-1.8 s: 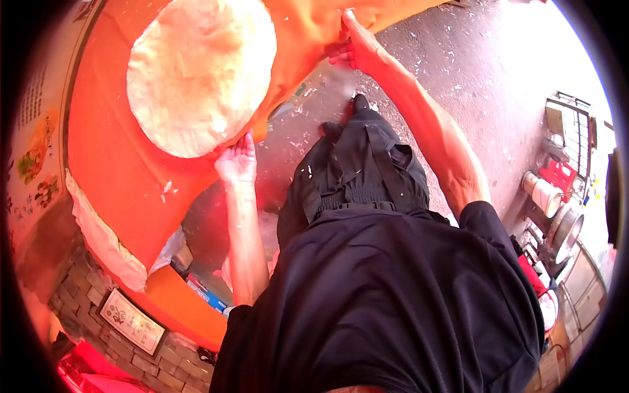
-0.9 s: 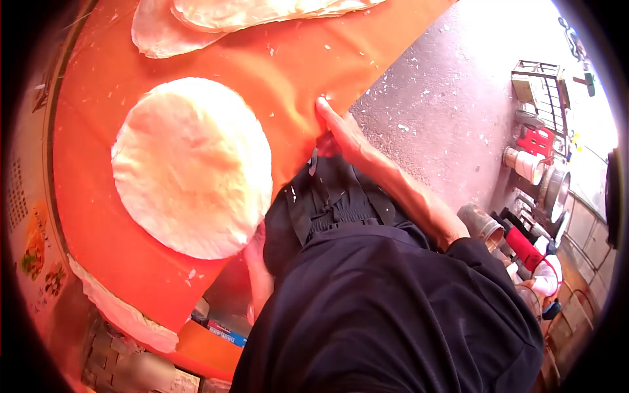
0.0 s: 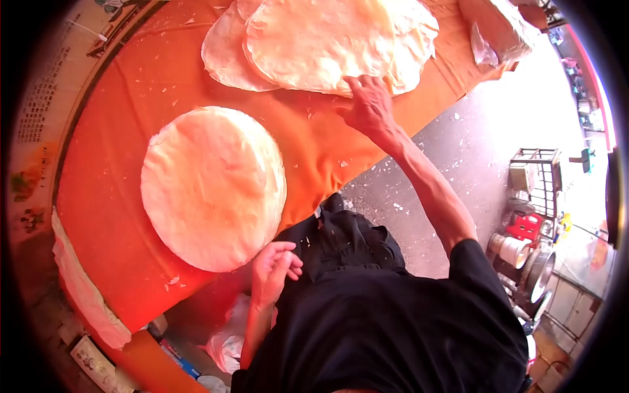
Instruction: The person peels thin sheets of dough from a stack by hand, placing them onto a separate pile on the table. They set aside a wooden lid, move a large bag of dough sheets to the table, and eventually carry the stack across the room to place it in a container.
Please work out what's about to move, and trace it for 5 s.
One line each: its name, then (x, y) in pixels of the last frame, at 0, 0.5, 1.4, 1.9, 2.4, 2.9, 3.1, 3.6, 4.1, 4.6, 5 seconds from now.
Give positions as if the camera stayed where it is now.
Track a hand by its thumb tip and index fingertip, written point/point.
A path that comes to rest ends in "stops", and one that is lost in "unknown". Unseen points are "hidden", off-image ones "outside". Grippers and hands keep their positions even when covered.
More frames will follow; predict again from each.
thin round dough sheets: (319, 39) (315, 35) (327, 29) (319, 34) outside outside outside outside outside outside outside
left hand: (287, 251)/(292, 246) (303, 185)/(308, 180) (317, 84)/(319, 81) (309, 69)/(324, 61) (344, 52)/(350, 53) (367, 23)/(367, 25) (369, 21)/(368, 22) (367, 24)/(362, 25) (368, 10)/(367, 8) (320, 26)/(321, 26) (309, 22)/(314, 21)
right hand: (340, 101)/(347, 78) (348, 65)/(340, 61) (363, 53)/(358, 53) (354, 74)/(341, 62) outside outside (408, 14)/(396, 9) (396, 30)/(390, 8) (399, 11)/(393, 5) (358, 3)/(349, 5) (334, 8)/(330, 7)

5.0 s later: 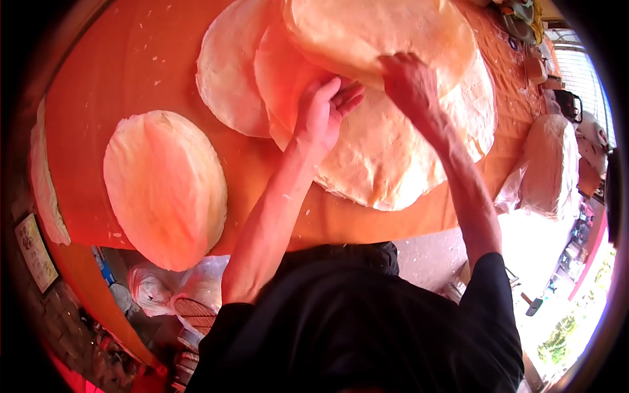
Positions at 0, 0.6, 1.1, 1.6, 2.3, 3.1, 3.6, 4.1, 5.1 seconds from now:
thin round dough sheets: (378, 34) (380, 62) (380, 91) (383, 130) (380, 141) (382, 141) (539, 169) (386, 141) (397, 216)
left hand: (335, 78)/(344, 78) (309, 136)/(313, 132) (314, 178)/(315, 172) (337, 182)/(335, 173) (359, 203)/(355, 169) (346, 168)/(347, 154) (329, 175)/(334, 164) (317, 197)/(344, 187) (227, 158)/(248, 131)
right hand: (386, 70)/(381, 65) (423, 20)/(415, 8) (414, 146)/(406, 142) (400, 182)/(393, 170) (384, 207)/(392, 178) (367, 179)/(374, 170) unknown

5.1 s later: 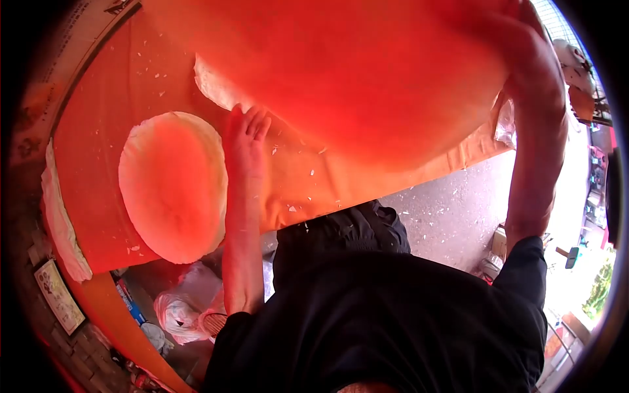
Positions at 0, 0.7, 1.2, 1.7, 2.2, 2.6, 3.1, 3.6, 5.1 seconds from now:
thin round dough sheets: (354, 69) (321, 92) (266, 93) (173, 191) (179, 190) (182, 182) (176, 181) stops
thin round dough sheets: hidden hidden hidden (211, 110) (211, 110) (211, 110) (306, 56) outside (412, 44)
left hand: (227, 115)/(244, 100) (264, 125)/(258, 115) (186, 139)/(184, 134) (145, 240)/(141, 233) (143, 237)/(144, 230) (149, 234)/(150, 233) (132, 253)/(128, 250) (288, 159)/(288, 147) (382, 83)/(375, 81)
right hand: (439, 2)/outside (396, 72)/(394, 72) (344, 6)/(337, 2) (197, 167)/(202, 161) (194, 151)/(197, 122) (195, 143)/(205, 115) (368, 105)/(363, 73) outside (433, 91)/(429, 80)

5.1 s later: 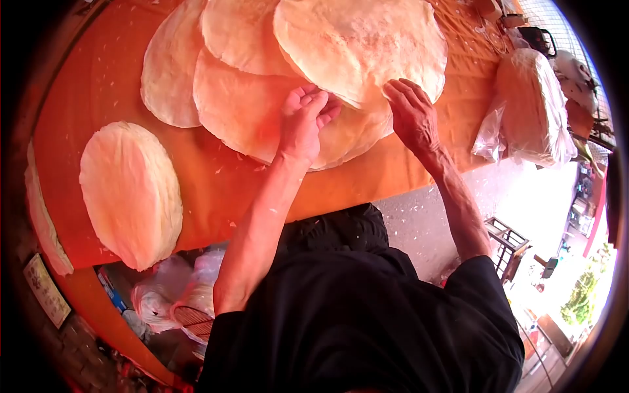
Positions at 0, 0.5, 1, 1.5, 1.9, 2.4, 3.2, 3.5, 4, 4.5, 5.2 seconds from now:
thin round dough sheets: (359, 47) (353, 38) (328, 47) (368, 54) (337, 29) (286, 101) (278, 22) (262, 19) (255, 20) stops
left hand: (323, 94)/(319, 89) (335, 83)/(341, 76) (325, 113)/(327, 100) (298, 131)/(300, 117) (262, 137)/(272, 121) (264, 146)/(284, 134) (247, 79)/(253, 76) (253, 72)/(266, 71) (248, 63)/(261, 59) (244, 77)/(250, 72) (243, 71)/(250, 69)
right hand: (393, 101)/(388, 88) (378, 99)/(379, 80) (379, 101)/(367, 93) (431, 34)/(420, 28) (402, 67)/(392, 58) (309, 175)/(297, 149) (336, 45)/(325, 39) (312, 55)/(305, 52) (300, 52)/(294, 43) (307, 47)/(294, 42) (296, 47)/(287, 35)

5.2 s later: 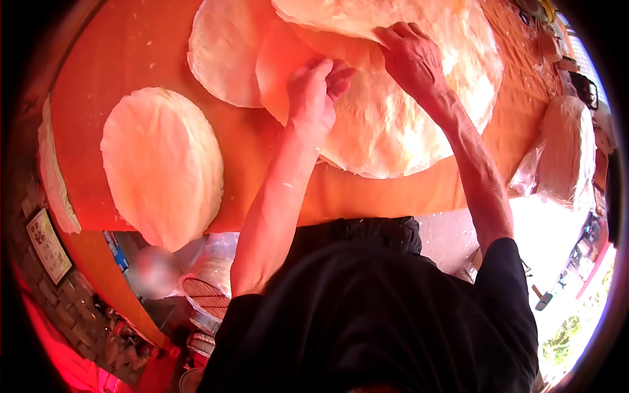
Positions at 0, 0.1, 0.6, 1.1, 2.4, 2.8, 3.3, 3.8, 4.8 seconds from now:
thin round dough sheets: (369, 16) (369, 16) (369, 16) (360, 68) (349, 74) (330, 105) (314, 99) (329, 112) (325, 118)
left hand: (327, 61)/(332, 59) (328, 59)/(334, 57) (348, 54)/(351, 53) (305, 158)/(311, 149) (307, 171)/(313, 148) (287, 210)/(306, 160) (229, 159)/(235, 136) (260, 149)/(253, 132) (265, 176)/(253, 150)
right hand: (387, 49)/(379, 33) (379, 50)/(374, 34) (376, 51)/(374, 32) (389, 130)/(381, 127) (396, 127)/(380, 118) (349, 197)/(351, 191) (421, 65)/(412, 56) (425, 75)/(419, 68) (415, 73)/(412, 73)

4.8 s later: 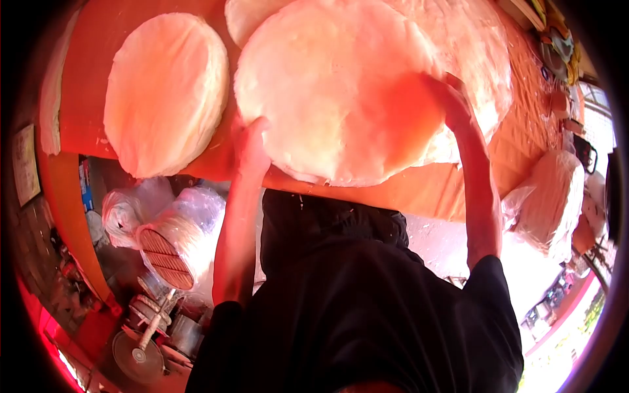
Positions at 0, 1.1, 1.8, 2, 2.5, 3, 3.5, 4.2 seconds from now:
thin round dough sheets: (339, 90) (309, 86) (152, 109) (150, 108) (162, 94) stops
thin round dough sheets: hidden hidden hidden hidden (276, 18) (312, 18) (426, 54) (450, 68)
left hand: (267, 121)/(263, 96) (202, 113)/(194, 91) (106, 154)/(110, 145) (110, 151)/(121, 139) (106, 178)/(117, 164) (232, 191)/(237, 189) (350, 127)/(356, 128) (419, 94)/(419, 89)
right hand: (432, 78)/(429, 79) (455, 38)/(454, 30) (181, 51)/(203, 35) (163, 52)/(171, 39) (301, 8)/outside (396, 11)/(390, 8) (492, 80)/(487, 75) (433, 115)/(441, 96)

